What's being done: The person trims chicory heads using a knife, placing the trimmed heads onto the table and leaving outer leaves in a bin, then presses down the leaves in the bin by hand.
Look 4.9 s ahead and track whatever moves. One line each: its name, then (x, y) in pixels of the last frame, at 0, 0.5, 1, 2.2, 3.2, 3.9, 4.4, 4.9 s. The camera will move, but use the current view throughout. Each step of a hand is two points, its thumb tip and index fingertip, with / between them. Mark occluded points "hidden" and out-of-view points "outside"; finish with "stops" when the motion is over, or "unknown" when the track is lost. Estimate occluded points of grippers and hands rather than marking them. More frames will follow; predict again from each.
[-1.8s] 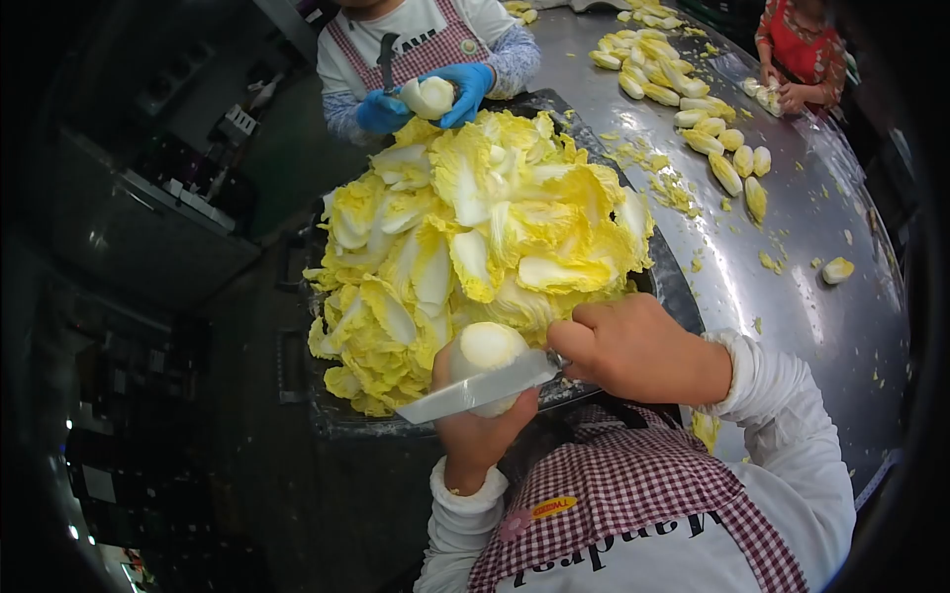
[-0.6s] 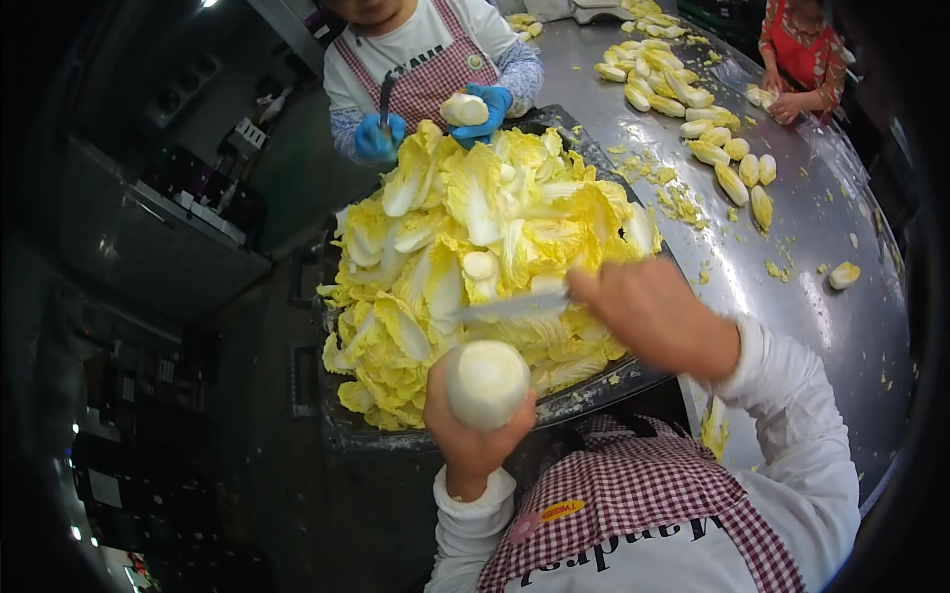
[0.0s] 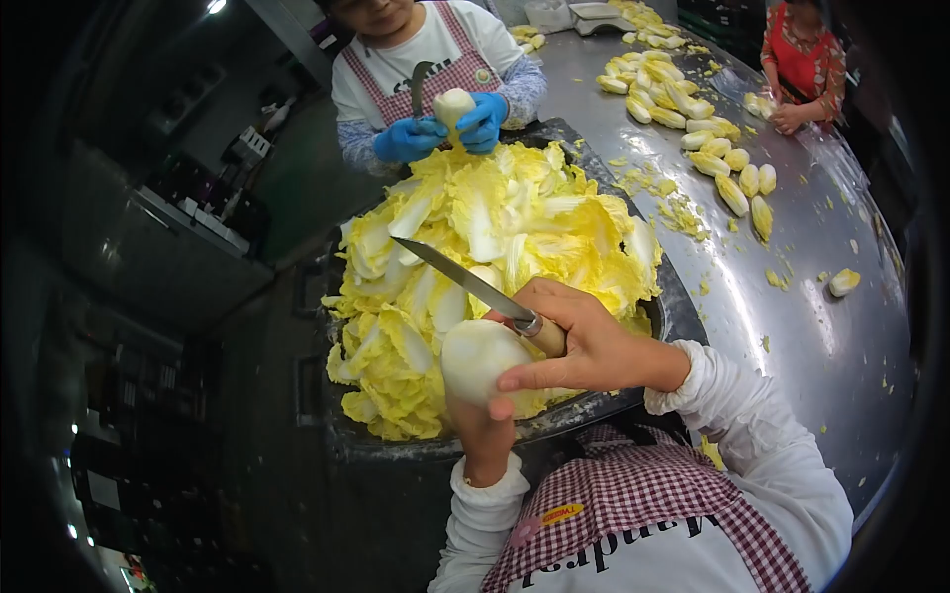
wooden-handled knife: (482, 291) (463, 296) (502, 264) (505, 356) (509, 289) (470, 225) (512, 285) (520, 322)
pale yellow chicory head: (485, 362) (482, 374) (427, 382) (459, 344) (450, 362) (450, 370) (460, 373) (471, 374)
left hand: (511, 415)/(475, 327) (542, 397)/(451, 349) (367, 421)/(387, 338) (452, 372)/(448, 326) (397, 382)/(415, 319) (429, 397)/(419, 327) (438, 387)/(409, 328) (504, 389)/(465, 341)
right hand: (510, 370)/(499, 322) (498, 352)/(488, 328) (501, 364)/(498, 335) (519, 345)/(510, 316) (502, 342)/(506, 329) (507, 250)/(515, 213) (505, 349)/(502, 335) (512, 373)/(500, 338)

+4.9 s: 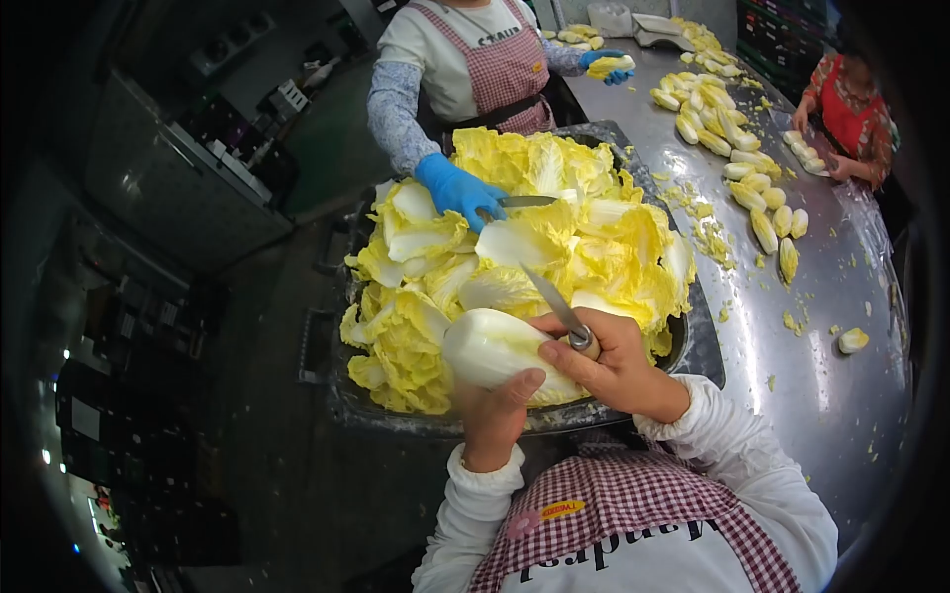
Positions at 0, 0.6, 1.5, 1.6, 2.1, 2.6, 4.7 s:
wooden-handled knife: (563, 311) (542, 239) (546, 326) (542, 365) (523, 342) (500, 327) (581, 335)
pale yellow chicory head: (505, 356) (488, 357) (498, 345) (494, 345) (493, 339) (497, 327) (547, 319)
left hand: (537, 376)/(501, 320) (442, 376)/(453, 303) (502, 377)/(453, 303) (502, 378)/(458, 303) (514, 372)/(473, 313) (519, 357)/(451, 310) (552, 341)/(540, 304)
right hand: (547, 361)/(539, 324) (560, 277)/(574, 229) (541, 362)/(534, 321) (544, 361)/(539, 320) (542, 356)/(533, 317) (551, 321)/(547, 287) (595, 375)/(605, 328)

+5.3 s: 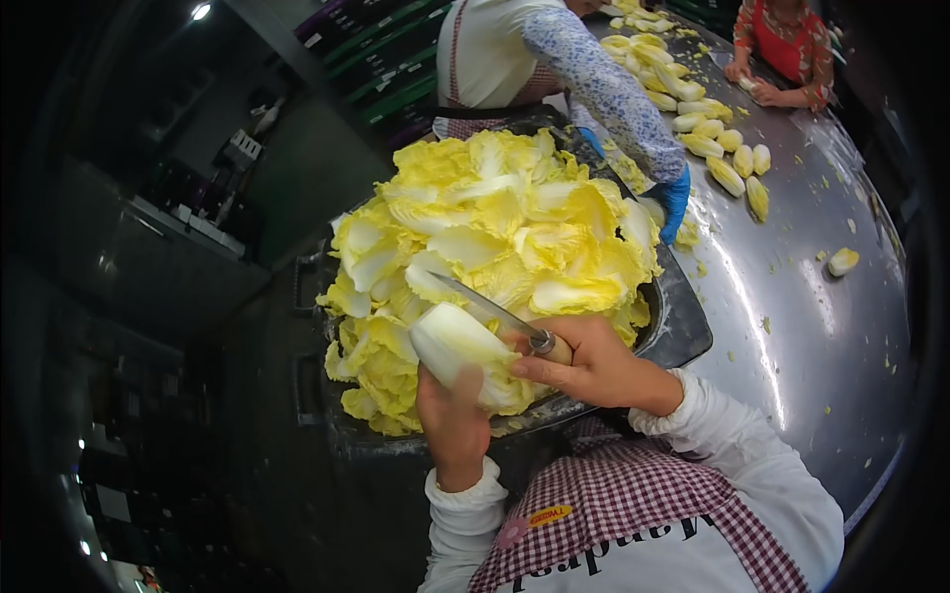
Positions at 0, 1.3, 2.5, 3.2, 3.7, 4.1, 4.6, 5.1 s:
wooden-handled knife: (505, 316) (506, 357) (535, 267) (475, 389) (494, 201) (498, 284) (495, 430) (500, 443)
pale yellow chicory head: (472, 357) (471, 370) (485, 362) (487, 343) (469, 358) (459, 353) (461, 356) (461, 366)
left hand: (472, 368)/(454, 329) (483, 395)/(454, 334) (482, 383)/(461, 322) (501, 357)/(478, 316) (438, 371)/(437, 327) (420, 365)/(426, 326) (454, 372)/(439, 321) (482, 384)/(448, 329)
right hand: (518, 374)/(512, 344) (507, 393)/(500, 345) (535, 340)/(528, 314) (522, 357)/(518, 326) (545, 240)/(544, 212) (514, 361)/(517, 329) (540, 366)/(526, 343) (538, 375)/(529, 352)

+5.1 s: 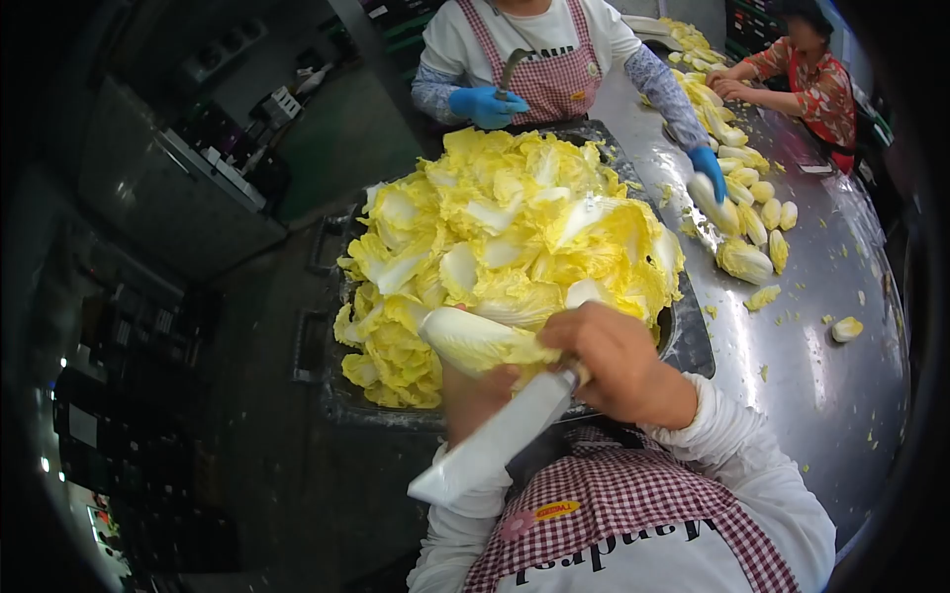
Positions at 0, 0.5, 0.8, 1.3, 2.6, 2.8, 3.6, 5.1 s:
wooden-handled knife: (512, 423) (539, 202) (535, 297) (581, 284) (534, 326) (558, 292) (608, 322) (820, 266)
pale yellow chicory head: (482, 344) (491, 376) (483, 373) (476, 356) (497, 359) (497, 365) (483, 368) (763, 239)
left hand: (503, 363)/(474, 307) (501, 401)/(496, 310) (524, 366)/(485, 321) (432, 326)/(487, 298) (534, 372)/(499, 309) (522, 373)/(493, 313) (522, 364)/(492, 309) (555, 371)/(558, 344)
right hand: (559, 363)/(558, 337) (580, 241)/(591, 200) (559, 332)/(570, 297) (560, 353)/(567, 313) (550, 373)/(552, 336) (562, 366)/(562, 341) (603, 341)/(609, 313) (806, 268)/(798, 269)

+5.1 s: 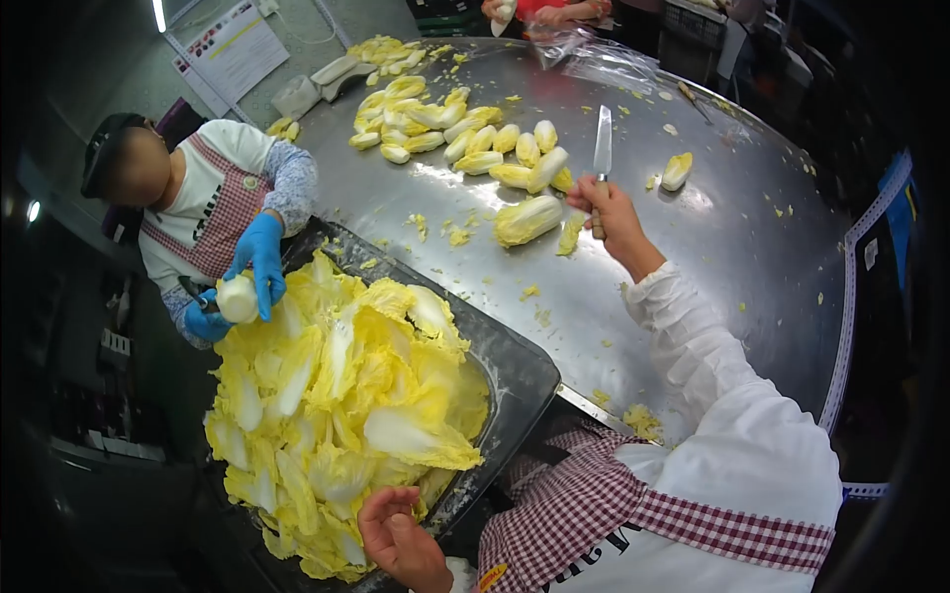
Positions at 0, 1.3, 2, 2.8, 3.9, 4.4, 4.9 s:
wooden-handled knife: (601, 163) (693, 373) (711, 395) hidden hidden hidden hidden
left hand: (395, 517)/(381, 493) (418, 557)/(415, 531) (451, 579)/(447, 556) outside outside outside outside
right hand: (585, 182)/(580, 186) (702, 402)/(711, 391) (617, 417)/(608, 408) (377, 453)/(321, 421) (384, 536)/(368, 512) (342, 542)/(315, 531) (292, 526)/(267, 488)

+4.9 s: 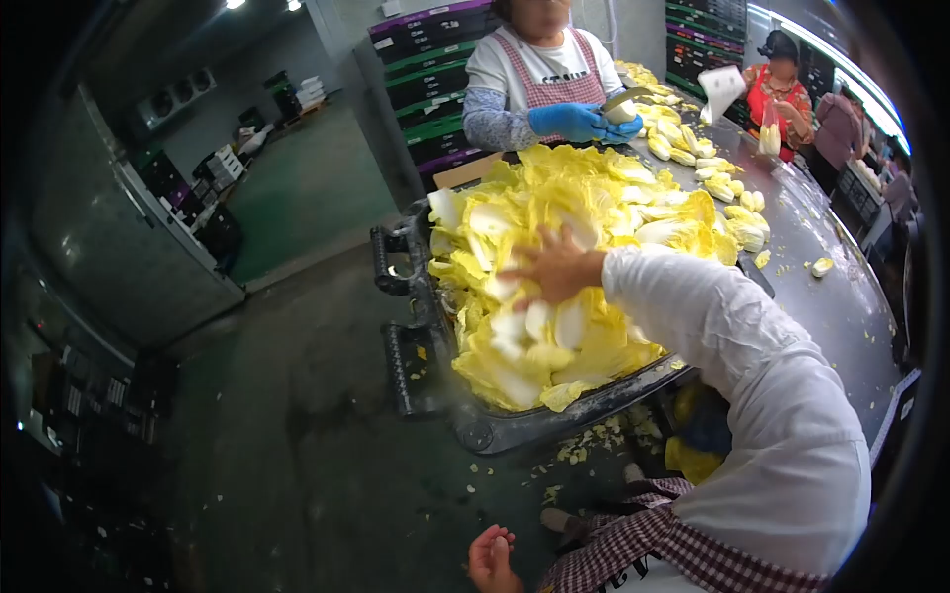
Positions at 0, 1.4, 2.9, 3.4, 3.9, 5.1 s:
left hand: (500, 540)/(497, 528) (604, 434)/(590, 418) unknown
right hand: (520, 316)/(503, 274) (746, 233)/(739, 224) (813, 415)/(823, 413) unknown

